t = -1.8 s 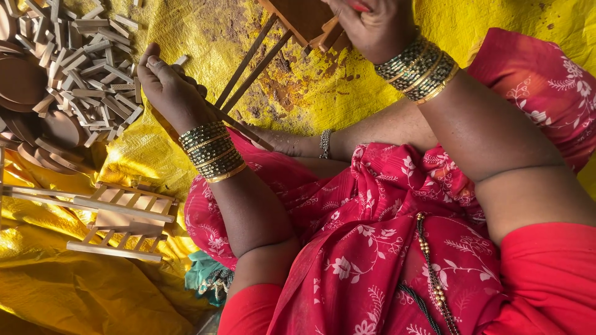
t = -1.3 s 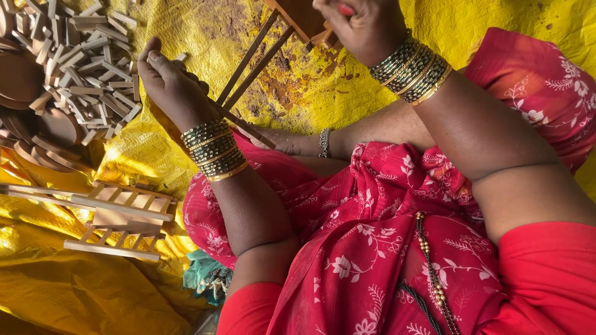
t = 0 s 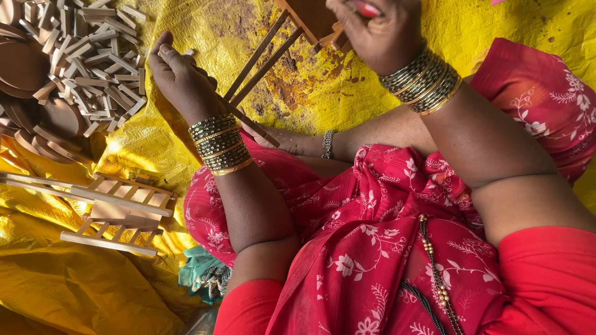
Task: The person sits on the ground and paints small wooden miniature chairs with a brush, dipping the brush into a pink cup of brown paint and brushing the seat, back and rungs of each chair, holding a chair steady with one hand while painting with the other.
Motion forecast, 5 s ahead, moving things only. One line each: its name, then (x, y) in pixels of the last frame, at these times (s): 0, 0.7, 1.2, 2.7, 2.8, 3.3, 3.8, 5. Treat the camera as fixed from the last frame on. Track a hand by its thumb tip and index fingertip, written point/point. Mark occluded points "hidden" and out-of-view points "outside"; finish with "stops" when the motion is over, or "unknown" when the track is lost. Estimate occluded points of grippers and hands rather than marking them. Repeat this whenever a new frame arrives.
miniature wooden cart with slatted sides: (305, 13) (306, 11) (310, 2) (322, 19) stops
red-handled paintbrush: (360, 6) outside hidden outside outside outside outside outside
left hand: (164, 48)/(168, 32) (165, 46)/(169, 31) (173, 44)/(178, 33) (209, 34)/(238, 51) (209, 34)/(238, 52) (210, 35)/(238, 52) (209, 35)/(237, 52) (206, 32)/(235, 50)
right hand: (333, 9)/(340, 6) outside unknown

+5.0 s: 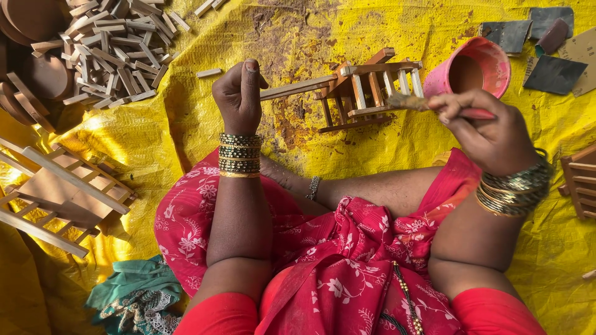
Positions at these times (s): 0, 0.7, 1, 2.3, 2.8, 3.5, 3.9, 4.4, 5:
red-handled paintbrush: (440, 107) (433, 77) (440, 104) (458, 90) (453, 89) (447, 75) (449, 75) (449, 72) (457, 92)
left hand: (250, 63)/(263, 86) (251, 64)/(263, 87) (249, 62)/(261, 85) (246, 59)/(258, 84) (247, 60)/(258, 85) (247, 59)/(257, 85) (244, 59)/(256, 83) (243, 59)/(255, 83) (238, 61)/(250, 84)
right hand: (445, 112)/(450, 110) (435, 89)/(443, 89) (448, 110)/(453, 108) (462, 92)/(469, 87) (457, 83)/(468, 79) (450, 71)/(460, 70) (455, 75)/(466, 73) (452, 73)/(462, 70) (464, 85)/(472, 81)

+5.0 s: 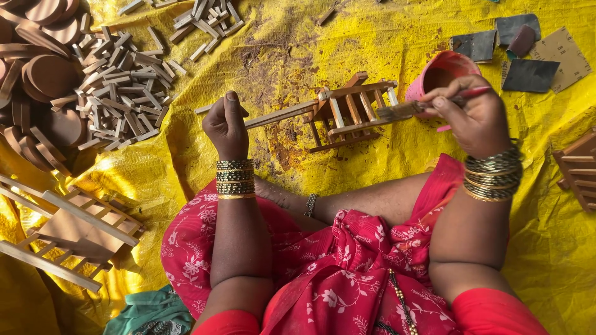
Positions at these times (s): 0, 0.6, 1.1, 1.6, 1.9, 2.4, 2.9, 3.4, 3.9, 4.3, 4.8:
red-handled paintbrush: (433, 102) (437, 95) (446, 85) (434, 90) (433, 109) (420, 117) (421, 82) (420, 84) (431, 85) (427, 97) (426, 95)
left hand: (230, 96)/(243, 115) (228, 97)/(241, 116) (225, 96)/(239, 114) (226, 95)/(240, 114) (226, 94)/(240, 114) (228, 95)/(241, 115) (233, 91)/(247, 108) (240, 84)/(251, 92) (237, 83)/(253, 103) (235, 82)/(249, 110) (236, 81)/(250, 109)
right hand: (439, 96)/(445, 91) (437, 95)/(446, 91) (446, 90)/(456, 91) (436, 95)/(445, 98) (437, 109)/(443, 109) (422, 121)/(427, 122) (417, 88)/(420, 81) (419, 85)/(423, 78) (429, 89)/(429, 81) (432, 94)/(431, 90) (431, 91)/(428, 89)

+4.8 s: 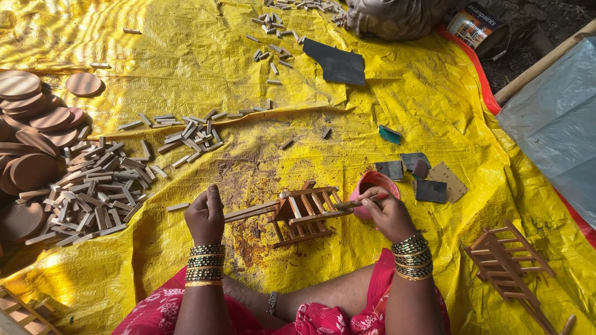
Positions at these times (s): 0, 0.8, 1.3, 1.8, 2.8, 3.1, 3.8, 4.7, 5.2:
red-handled paintbrush: (361, 202) (352, 193) (354, 191) (359, 190) (369, 193) (341, 197) (349, 197) (306, 212) (298, 207)
left hand: (212, 186)/(220, 210) (213, 186)/(221, 209) (212, 187)/(221, 210) (212, 187)/(220, 210) (202, 194)/(210, 214) (202, 193)/(210, 213) (210, 187)/(220, 204) (205, 191)/(213, 213) (211, 184)/(222, 202)
right hand: (364, 199)/(362, 198) (358, 193)/(360, 189) (358, 194)/(360, 191) (362, 194)/(364, 191) (372, 192)/(379, 190) (344, 200)/(350, 197) (346, 197)/(347, 193) (312, 224)/(317, 220) (313, 215)/(312, 208)

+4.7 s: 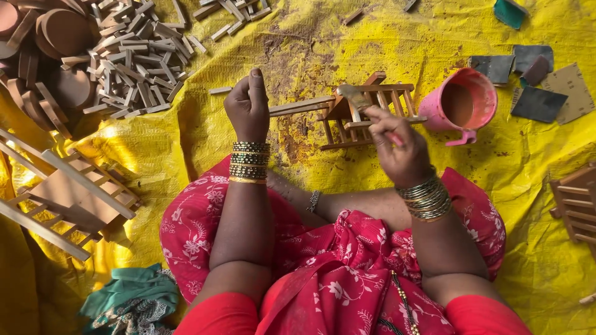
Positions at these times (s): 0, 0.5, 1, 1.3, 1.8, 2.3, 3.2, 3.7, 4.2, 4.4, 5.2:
red-handled paintbrush: (372, 114) (362, 105) outside outside outside (492, 81) (449, 89) (398, 111) (395, 117) (424, 117) (392, 101)
left hand: (255, 73)/(263, 100) (261, 64)/(272, 88) (270, 59)/(282, 80) (273, 58)/(285, 77) (280, 60)/(290, 73) (266, 66)/(277, 86) (267, 64)/(276, 80) (266, 66)/(277, 79) (272, 67)/(276, 94) stops
right hand: (377, 129)/(384, 125) (379, 117)/(379, 108) outside outside outside (526, 88)/(511, 84) (486, 85)/(482, 80) (407, 114)/(411, 107) (403, 119)/(405, 113) (426, 120)/(429, 111) (407, 102)/(410, 96)

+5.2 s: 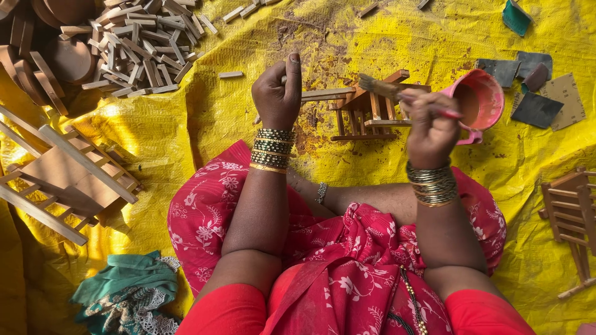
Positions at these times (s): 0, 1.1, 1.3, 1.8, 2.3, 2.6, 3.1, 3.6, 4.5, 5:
red-handled paintbrush: (410, 99) (434, 112) (426, 98) (433, 101) (448, 102) (457, 111) (476, 112) (381, 124) (429, 132) (424, 132)
left hand: (295, 57)/(293, 86) (292, 55)/(291, 84) (292, 55)/(293, 83) (293, 54)/(294, 81) (289, 54)/(293, 81) (281, 55)/(288, 82) (274, 58)/(276, 85) (279, 47)/(286, 69) (275, 60)/(278, 88) (277, 59)/(280, 87)
right hand: (425, 100)/(428, 95) (437, 108)/(442, 105) (432, 99)/(438, 94) (440, 99)/(444, 95) (459, 97)/(462, 96) (472, 103)/(470, 102) (490, 101)/(489, 103) (384, 136)/(387, 125) (430, 149)/(432, 140) (431, 144)/(435, 137)

